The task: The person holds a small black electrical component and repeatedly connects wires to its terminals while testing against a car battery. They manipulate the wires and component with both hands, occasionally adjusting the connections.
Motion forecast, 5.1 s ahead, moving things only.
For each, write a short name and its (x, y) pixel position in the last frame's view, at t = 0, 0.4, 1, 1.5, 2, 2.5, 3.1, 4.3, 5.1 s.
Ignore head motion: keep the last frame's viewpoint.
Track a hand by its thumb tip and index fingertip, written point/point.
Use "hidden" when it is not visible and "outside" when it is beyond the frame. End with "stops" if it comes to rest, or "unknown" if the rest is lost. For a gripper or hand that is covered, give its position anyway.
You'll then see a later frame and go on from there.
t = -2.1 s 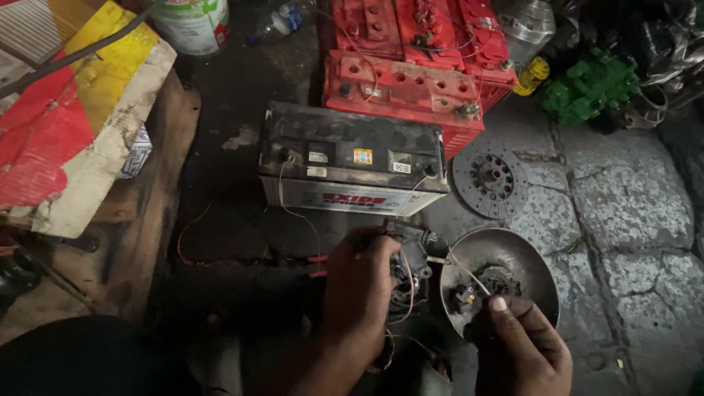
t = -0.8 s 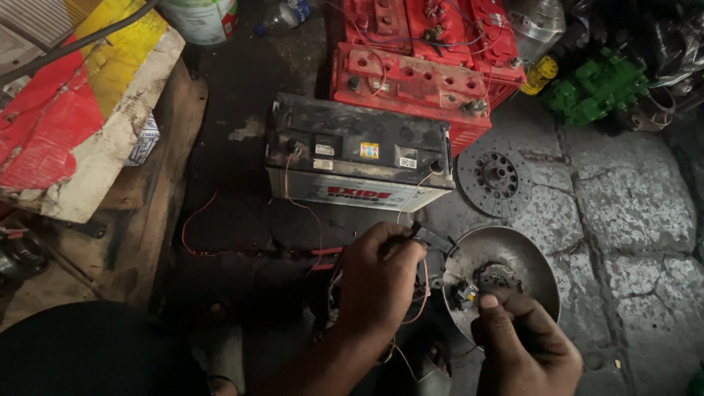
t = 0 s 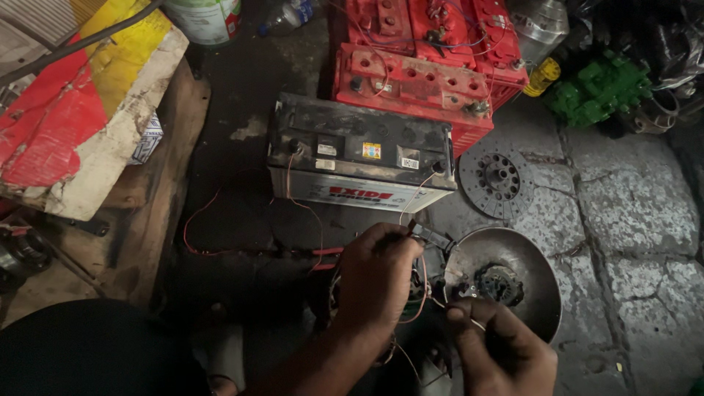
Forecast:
small black voltage regulator: (430, 247) (442, 252) (459, 267) (468, 277) (469, 276) (457, 268) (445, 256) (465, 271) (478, 278)
thin pink test wire: (425, 288) (437, 292) (448, 296) (464, 286) (490, 293) (490, 292) (496, 284) (484, 283) (480, 284)
thin cream test wire: (462, 316) (488, 307) (510, 341) (491, 330) (513, 338) (512, 334) (514, 331) (515, 336) (507, 333)
left hand: (414, 246)/(416, 243) (426, 252)/(425, 247) (446, 265)/(442, 265) (453, 272)/(454, 276) (441, 258)/(450, 266) (427, 244)/(443, 249) (431, 249)/(441, 240) (454, 269)/(464, 268) (459, 277)/(462, 280)
right hand: (457, 317)/(457, 308) (494, 309)/(500, 299) (490, 313)/(532, 283) (467, 312)/(470, 303) (485, 314)/(486, 323) (484, 315)/(486, 324) (493, 306)/(494, 319) (487, 307)/(495, 300) (485, 309)/(491, 306)

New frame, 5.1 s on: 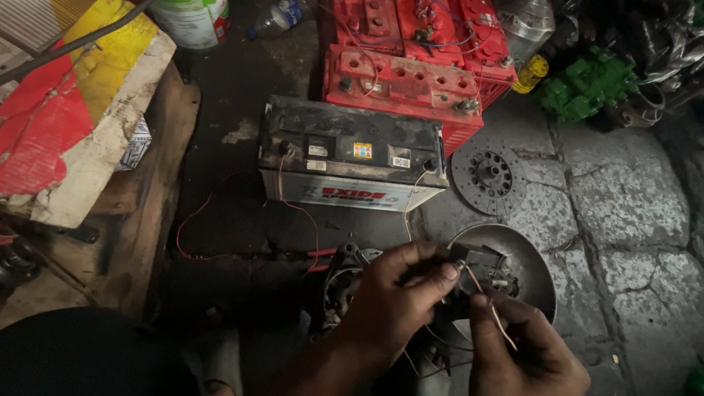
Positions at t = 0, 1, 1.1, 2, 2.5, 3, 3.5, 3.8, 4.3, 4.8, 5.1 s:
thin pink test wire: (474, 278) (472, 278) (472, 278) (468, 287) (468, 287) (458, 291) (464, 284) (471, 281) (480, 281) (468, 282) (458, 281)
thin cream test wire: (502, 327) (504, 326) (506, 327) (500, 332) (502, 332) (480, 344) (493, 334) (502, 332) (510, 332) (498, 327) (482, 326)
left hand: (453, 272)/(455, 275) (448, 274)/(455, 276) (452, 272)/(460, 275) (452, 272)/(465, 279) (454, 283)/(458, 279) (453, 279)/(461, 281) (451, 273)/(462, 276) (455, 274)/(462, 280) (442, 276)/(446, 283) (453, 288)/(454, 277) (454, 282)/(453, 267)
right hand: (479, 303)/(486, 300) (480, 300)/(490, 288) (485, 297)/(493, 293) (473, 308)/(477, 298) (478, 307)/(482, 299) (456, 314)/(463, 312) (470, 305)/(479, 302) (478, 305)/(484, 300) (488, 303)/(493, 300) (472, 306)/(479, 300) (464, 306)/(469, 305)

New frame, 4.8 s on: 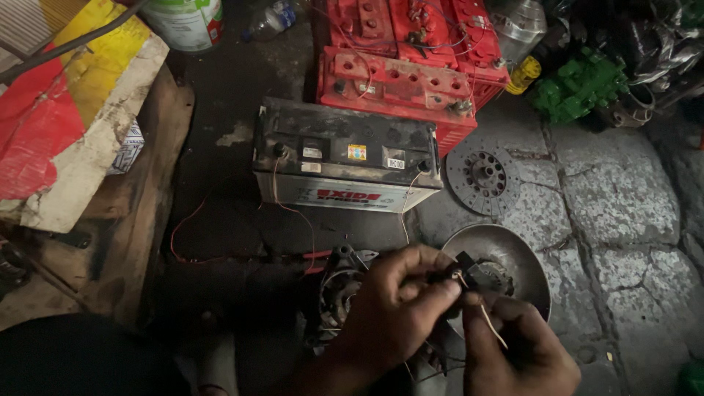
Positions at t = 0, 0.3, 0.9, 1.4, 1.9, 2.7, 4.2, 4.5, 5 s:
small black voltage regulator: (462, 275) (460, 276) (455, 277) (410, 259) (410, 259) (394, 245) (385, 221) (396, 227) (396, 228)
thin pink test wire: (463, 283) (453, 282) (446, 296) (398, 292) (401, 292) (396, 282) (394, 257) (402, 260) (403, 264)
thin cream test wire: (493, 327) (478, 326) (464, 331) (477, 338) (494, 296) (444, 319) (409, 301) (403, 301) (420, 317)
left hand: (448, 289)/(449, 278) (449, 283)/(448, 268) (449, 283)/(451, 275) (390, 272)/(391, 254) (397, 271)/(401, 259) (370, 238)/(377, 240) (368, 211)/(370, 211) (381, 220)/(378, 217) (382, 226)/(382, 225)
right hand: (467, 306)/(474, 300) (459, 307)/(464, 305) (447, 310)/(457, 300) (462, 321)/(464, 302) (499, 317)/(497, 306) (453, 319)/(460, 312) (424, 303)/(425, 289) (418, 305)/(418, 286) (418, 320)/(414, 298)

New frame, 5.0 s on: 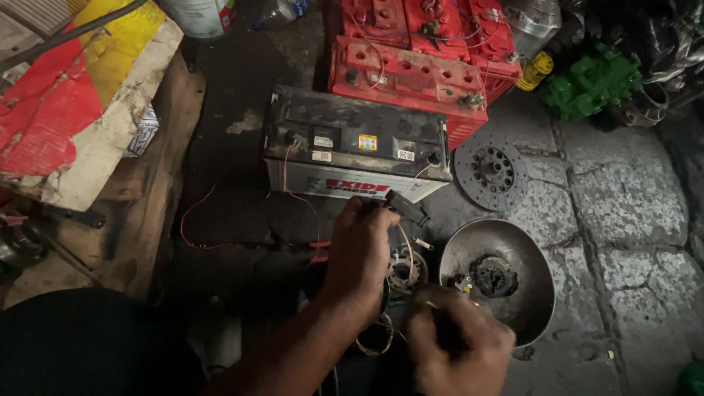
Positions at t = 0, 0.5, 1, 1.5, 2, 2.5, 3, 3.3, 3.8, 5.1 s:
small black voltage regulator: (404, 220) (404, 221) (405, 222) (407, 219) (441, 247) (451, 263) (458, 263) (463, 260) (456, 268) (435, 276)
thin pink test wire: (410, 255) (414, 261) (415, 261) (418, 259) (440, 280) (417, 276) hidden hidden hidden hidden
thin cream test wire: (429, 305) (434, 276) (433, 284) (440, 268) (405, 356) stops
left hand: (390, 217)/(390, 217) (390, 215)/(394, 210) (389, 214)/(391, 211) (390, 214)/(390, 210) (432, 240)/(428, 235) (431, 247)/(439, 240) (444, 250)/(438, 234) (447, 235)/(440, 228) (446, 249)/(439, 250) (433, 258)/(406, 257)
right hand: (424, 311)/(420, 288) (438, 281)/(442, 273) (428, 285)/(434, 271) (450, 280)/(452, 272) (482, 274)/(487, 251) (477, 268)/(453, 260) (460, 276)/(466, 258) (458, 274)/(486, 258) (449, 283)/(478, 253) (421, 300)/(443, 265)

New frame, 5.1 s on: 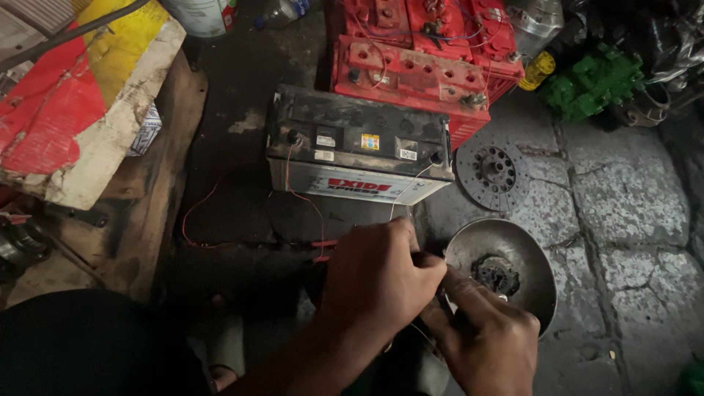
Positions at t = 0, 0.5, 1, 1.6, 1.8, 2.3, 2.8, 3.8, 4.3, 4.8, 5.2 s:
small black voltage regulator: (438, 275) (451, 266) (451, 267) (453, 275) (454, 278) (459, 281) (468, 278) (448, 253) (409, 226) (426, 234) (420, 237)
left hand: (436, 257)/(409, 256) (438, 272)/(451, 246) (437, 266)/(450, 239) (457, 283)/(440, 258) (455, 290)/(444, 234) (442, 293)/(453, 246) (440, 293)/(464, 253) (437, 266)/(431, 246) (415, 239)/(398, 216) (431, 243)/(417, 215) (428, 252)/(412, 221)
right hand: (423, 299)/(446, 264) (455, 284)/(476, 258) (453, 285)/(479, 260) (474, 281)/(468, 267) (466, 277)/(468, 265) (472, 291)/(482, 271) (466, 296)/(485, 271) (492, 280)/(485, 269) (407, 295)/(414, 291) (436, 320)/(441, 327) (460, 286)/(468, 287)

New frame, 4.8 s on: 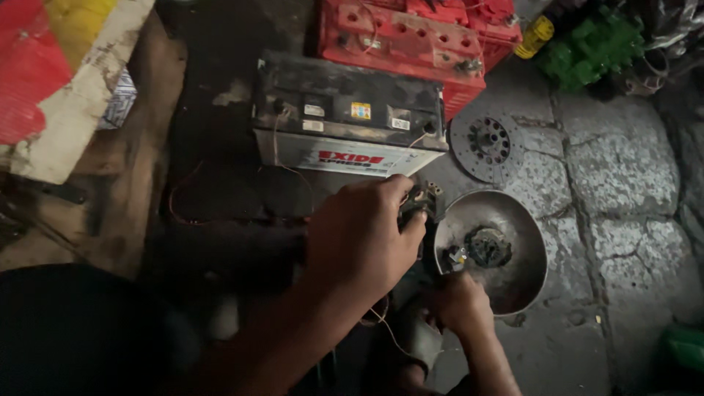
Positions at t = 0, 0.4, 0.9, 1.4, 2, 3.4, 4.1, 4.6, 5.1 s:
small black voltage regulator: (419, 205) (413, 208) (446, 229) (479, 223) hidden (534, 259) (538, 258) (531, 255) (530, 257)
left hand: (424, 214)/(409, 185) (421, 222)/(405, 192) (439, 228)/(432, 202) (462, 256)/(458, 207) (569, 328)/(579, 304) (484, 251)/(484, 233) (480, 267)/(484, 271) (485, 266)/(486, 270) (485, 263)/(487, 270)
right hand: (430, 291)/(434, 298) (453, 257)/(461, 258) (461, 252)/(455, 235) (476, 247)/(496, 215) (548, 296)/(568, 289) (514, 267)/(533, 232) (516, 264)/(530, 228) (513, 257)/(523, 229) (512, 259)/(528, 228)

